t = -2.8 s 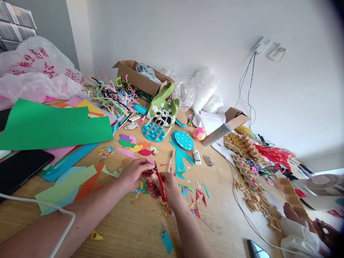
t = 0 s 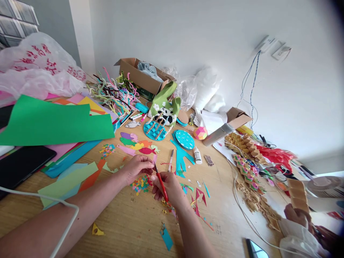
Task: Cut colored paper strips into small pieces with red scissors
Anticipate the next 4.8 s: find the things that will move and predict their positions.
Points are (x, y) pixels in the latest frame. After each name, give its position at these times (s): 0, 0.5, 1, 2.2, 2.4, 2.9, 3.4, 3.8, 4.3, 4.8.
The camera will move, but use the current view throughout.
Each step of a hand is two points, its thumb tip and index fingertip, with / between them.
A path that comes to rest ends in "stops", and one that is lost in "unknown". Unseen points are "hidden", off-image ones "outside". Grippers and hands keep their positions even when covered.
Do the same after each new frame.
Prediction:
small pink paper piece: (152, 158) (153, 158) (155, 162) (153, 167) stops

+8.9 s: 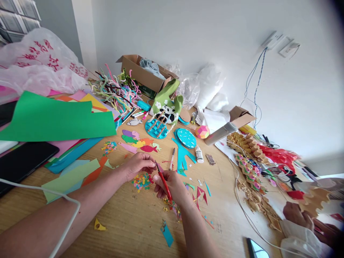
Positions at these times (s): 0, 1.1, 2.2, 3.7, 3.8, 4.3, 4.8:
red scissors: (163, 181) (163, 181) (171, 180) (159, 187) (161, 185) (161, 182) (164, 180)
pink paper scrap: hidden hidden hidden (159, 170) (158, 160) (152, 159) (154, 154)
left hand: (156, 165)/(155, 165) (155, 165)/(155, 165) (155, 170)/(155, 172) (159, 169)/(158, 170) (158, 161)/(157, 161) (155, 158)/(153, 157) (156, 158)/(155, 157)
right hand: (150, 178)/(157, 186) (150, 179)/(159, 187) (157, 173)/(166, 182) (150, 187)/(163, 190) (151, 185)/(164, 190) (151, 179)/(156, 186) (152, 174)/(158, 182)

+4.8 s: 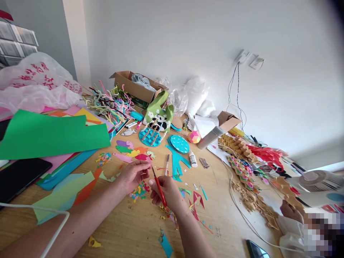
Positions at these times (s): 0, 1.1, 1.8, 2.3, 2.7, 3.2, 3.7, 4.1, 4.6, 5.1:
left hand: (150, 166)/(149, 164) (154, 171)/(151, 171) stops

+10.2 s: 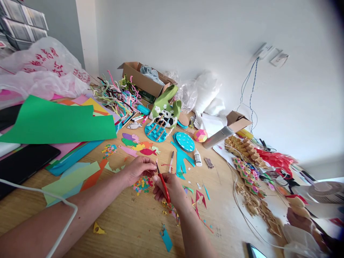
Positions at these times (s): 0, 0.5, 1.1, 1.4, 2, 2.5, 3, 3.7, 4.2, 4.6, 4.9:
red scissors: (163, 183) (163, 183) (163, 183) (163, 183) (163, 183) (174, 183) (175, 186) (176, 189) (169, 184) stops
right hand: (152, 177)/(151, 185) (152, 176)/(151, 185) (152, 177)/(151, 185) (152, 177)/(151, 187) (151, 179)/(154, 188) (161, 178)/(167, 186) (166, 183)/(175, 190) (167, 187)/(178, 193) (157, 178)/(163, 186) (154, 178)/(159, 187) (153, 178)/(157, 187)

